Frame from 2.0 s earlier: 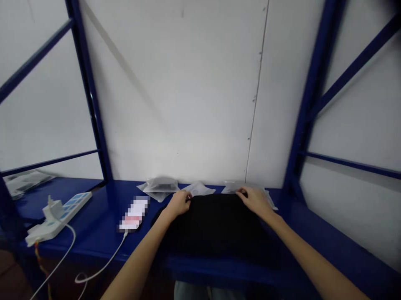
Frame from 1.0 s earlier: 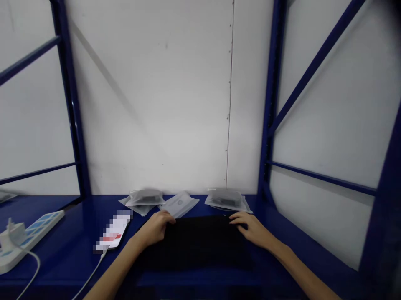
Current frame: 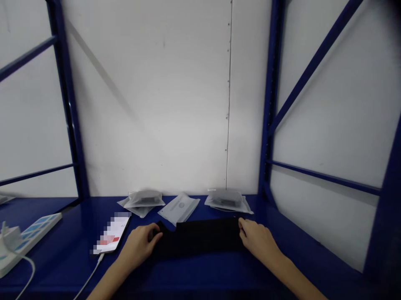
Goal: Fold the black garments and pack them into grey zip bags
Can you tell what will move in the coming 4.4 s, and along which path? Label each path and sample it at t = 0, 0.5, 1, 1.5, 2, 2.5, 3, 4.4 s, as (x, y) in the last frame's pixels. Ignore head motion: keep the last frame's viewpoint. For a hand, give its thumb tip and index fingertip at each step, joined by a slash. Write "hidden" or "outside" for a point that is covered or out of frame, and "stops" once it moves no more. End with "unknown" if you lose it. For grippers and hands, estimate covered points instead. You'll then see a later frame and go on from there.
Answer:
black garment: (199, 237) (198, 235) (202, 230) (216, 231) (213, 232) (212, 235) (202, 234) (203, 233)
left hand: (160, 233)/(159, 234) (151, 240)/(144, 239) (168, 209)/(164, 210) (208, 249)/(212, 239) (179, 248)/(192, 238) (183, 234)/(177, 222) (170, 225)/(175, 212) (204, 225)/(204, 218)
right hand: (246, 229)/(241, 229) (178, 240)/(171, 227) (180, 226)/(173, 226) (198, 221)/(195, 214) (204, 216)/(194, 213) (199, 221)/(192, 217) (228, 242)/(221, 233) (218, 236)/(202, 222)

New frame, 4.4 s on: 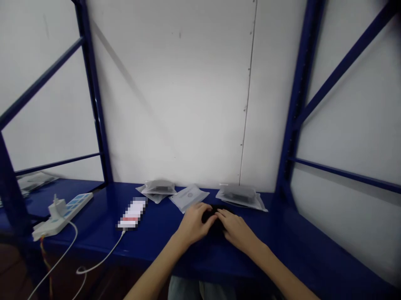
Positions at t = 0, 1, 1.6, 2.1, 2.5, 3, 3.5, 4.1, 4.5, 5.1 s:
black garment: (213, 223) (197, 208) (189, 224) (195, 215) (194, 215) (187, 213) (187, 212) (185, 216) stops
grey zip bag with round logo: (189, 197) (178, 198) (191, 198) (192, 198) (190, 197) (189, 197) (189, 195) (189, 200) (193, 199) (188, 202)
left hand: (215, 215)/(214, 210) (184, 209)/(186, 212) (182, 203)/(184, 207) (181, 209)/(183, 210) (180, 208)/(185, 207) (178, 203)/(181, 202) (180, 205)/(184, 199) (199, 199)/(200, 205) (176, 211)/(184, 205) (174, 216)/(184, 209)
right hand: (228, 228)/(213, 214) (207, 212)/(195, 201) (211, 233)/(187, 220) (211, 218)/(197, 205) (205, 220)/(198, 211) (199, 218)/(188, 207) (195, 215)/(182, 202) (194, 217)/(183, 210) (196, 215)/(186, 204) (188, 213)/(183, 207)

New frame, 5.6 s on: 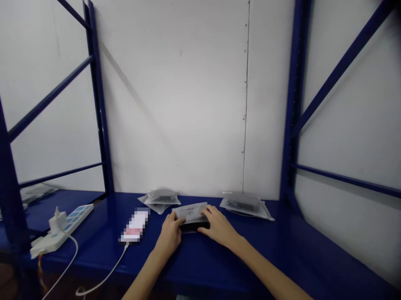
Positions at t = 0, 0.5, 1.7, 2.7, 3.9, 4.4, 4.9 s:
left hand: (175, 229)/(187, 220) (176, 230)/(187, 221) (172, 236)/(182, 227) (175, 228)/(180, 231) (174, 227)/(182, 226) (174, 227)/(179, 231) (173, 230)/(178, 234)
right hand: (201, 230)/(201, 216) (199, 229)/(202, 219) (202, 223)/(203, 220) (180, 231)/(176, 232) (200, 231)/(196, 233) (202, 230)/(197, 223) (204, 230)/(197, 226)

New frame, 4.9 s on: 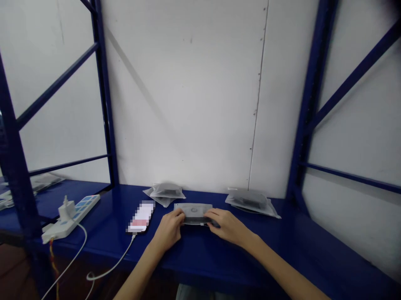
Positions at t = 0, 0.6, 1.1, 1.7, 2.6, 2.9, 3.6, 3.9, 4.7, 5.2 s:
grey zip bag with round logo: (194, 213) (193, 213) (195, 214) (194, 213) (193, 212) (188, 210) (187, 187) (174, 187) stops
grey zip bag: (248, 197) (248, 197) (248, 197) (248, 197) (248, 197) (248, 197) (248, 197) (249, 197) (206, 204) (203, 206)
left hand: (179, 222)/(185, 226) (182, 225)/(187, 228) (181, 225)/(187, 226) (183, 225)/(187, 228) (182, 224)/(190, 224) (173, 222)/(182, 220) (178, 196)/(185, 194) (168, 188)/(173, 185) (192, 209)/(198, 210) (209, 216)/(214, 212)
right hand: (210, 223)/(203, 219) (211, 221)/(205, 218) (210, 227)/(207, 219) (208, 220)/(206, 216) (206, 227)/(200, 224) (208, 221)/(201, 219) (243, 201)/(234, 197) (261, 211)/(254, 202) (227, 211)/(223, 208) (223, 211)/(220, 213)

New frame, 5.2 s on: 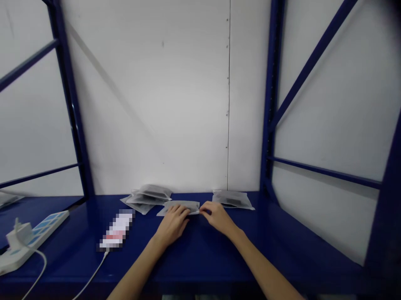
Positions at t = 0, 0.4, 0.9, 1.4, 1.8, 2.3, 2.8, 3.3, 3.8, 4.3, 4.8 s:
grey zip bag: (182, 208) (185, 206) (192, 207) (190, 206) (187, 203) (189, 205) stops
black garment: hidden hidden hidden (186, 211) (188, 211) (206, 242) (210, 236) (192, 237) (187, 233) (197, 234) (199, 244)
left hand: (188, 218)/(193, 213) (188, 210)/(192, 214) (182, 217)/(184, 214) (179, 209)/(181, 211) (178, 211)/(182, 210) (176, 213)/(178, 208) (208, 239)/(212, 236) (170, 239)/(166, 218) (143, 228)/(149, 212) (161, 234)/(168, 233) (168, 240)/(173, 232)
right hand: (202, 211)/(199, 213) (208, 206)/(204, 210) (215, 205)/(212, 207) (195, 216)/(190, 214) (198, 209)/(189, 208) (229, 243)/(214, 244) (228, 235)/(219, 218) (221, 248)/(213, 238) (232, 238)/(224, 233) (242, 226)/(234, 225) (241, 232)/(237, 231)

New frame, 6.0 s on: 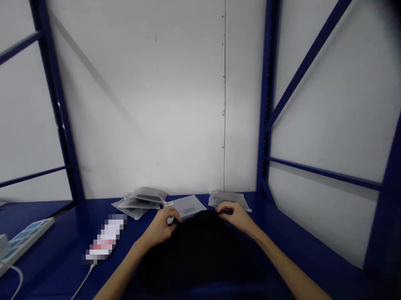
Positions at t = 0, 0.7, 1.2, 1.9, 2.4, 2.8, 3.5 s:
black garment: (200, 253) (191, 254) (190, 242) (184, 242) (187, 241) (185, 242) (203, 242)
left hand: (174, 225)/(181, 224) (150, 292)/(159, 281) (154, 241)/(153, 231) (156, 222)/(159, 206) (185, 259)/(185, 238) (165, 248)/(163, 232) (218, 274)/(221, 255)
right hand: (220, 214)/(217, 214) (245, 265)/(242, 265) (229, 230)/(226, 230) (177, 251)/(172, 241) (190, 237)/(185, 234) (193, 244)/(185, 240) (225, 235)/(214, 229)

